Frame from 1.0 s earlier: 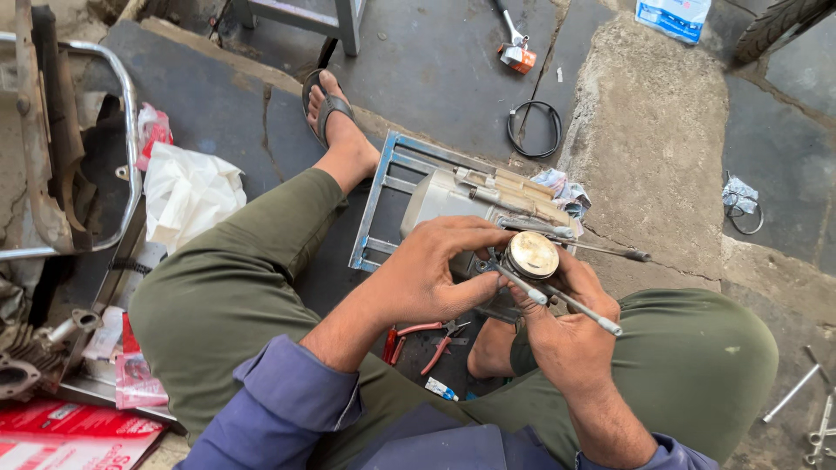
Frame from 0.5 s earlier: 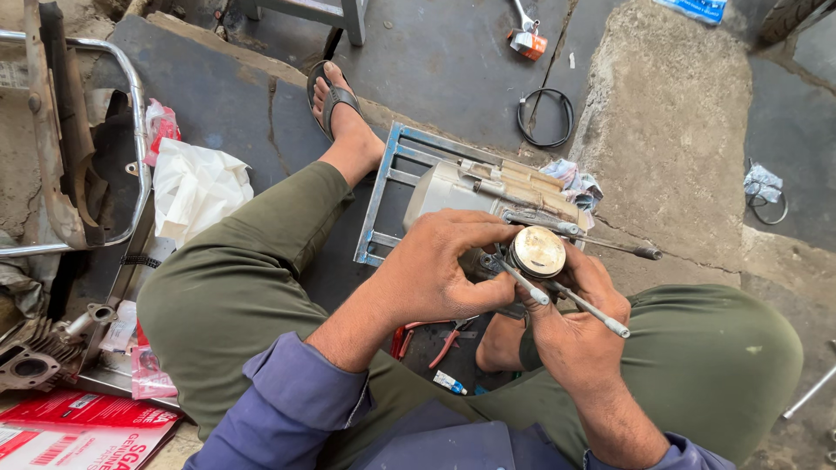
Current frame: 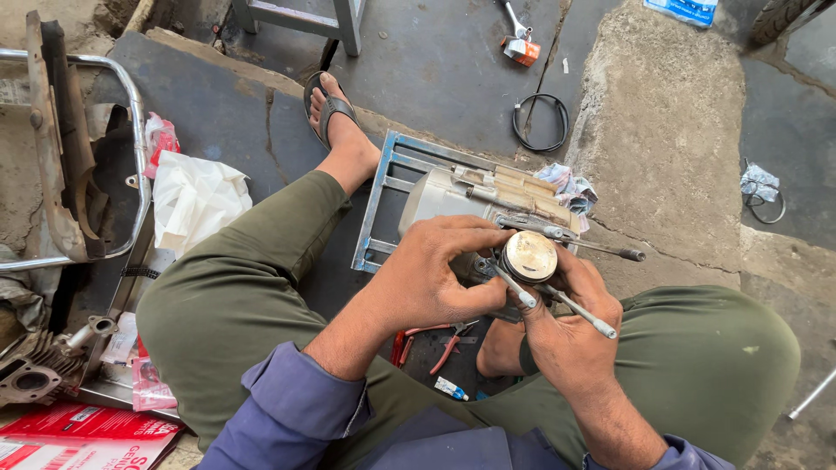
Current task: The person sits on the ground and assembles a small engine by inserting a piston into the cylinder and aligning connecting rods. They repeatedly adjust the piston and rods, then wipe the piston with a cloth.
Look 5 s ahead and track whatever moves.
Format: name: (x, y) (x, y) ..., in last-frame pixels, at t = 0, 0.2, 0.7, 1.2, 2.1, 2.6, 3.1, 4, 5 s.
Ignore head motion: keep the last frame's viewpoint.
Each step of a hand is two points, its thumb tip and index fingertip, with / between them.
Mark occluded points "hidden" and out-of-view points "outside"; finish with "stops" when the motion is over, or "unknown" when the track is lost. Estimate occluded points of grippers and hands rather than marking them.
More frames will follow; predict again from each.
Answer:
round metal piston: (530, 256) (530, 256) (531, 260) (531, 254) (527, 263) (534, 255) (526, 254) (520, 261) (502, 259)
left hand: (503, 289)/(510, 238) (506, 288)/(512, 239) (510, 291)/(510, 243) (501, 285)/(511, 234) (509, 299)/(509, 248) (498, 290)/(478, 245) (503, 287)/(486, 242) (504, 301)/(477, 243) (478, 297)/(457, 235)
right hand: (511, 287)/(542, 244) (513, 287)/(542, 245) (513, 289)/(542, 246) (523, 281)/(542, 245) (550, 314)/(537, 266) (553, 285)/(538, 267) (542, 278)/(530, 266) (542, 287)/(524, 268) (595, 232)/(590, 204)

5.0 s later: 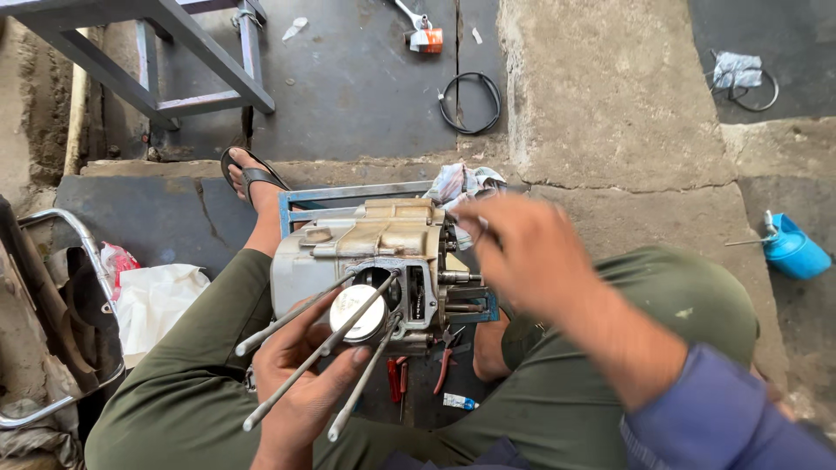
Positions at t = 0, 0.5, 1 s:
round metal piston: (358, 313) (371, 290) (371, 290)
crumpled pale patterned cloth: (464, 189) (496, 232) (435, 374)
left hand: (363, 351)/(336, 289) (401, 385)/(401, 360) (430, 386)/(415, 322)
right hand: (470, 239)/(452, 212) (488, 246)/(507, 237) (451, 403)/(438, 373)

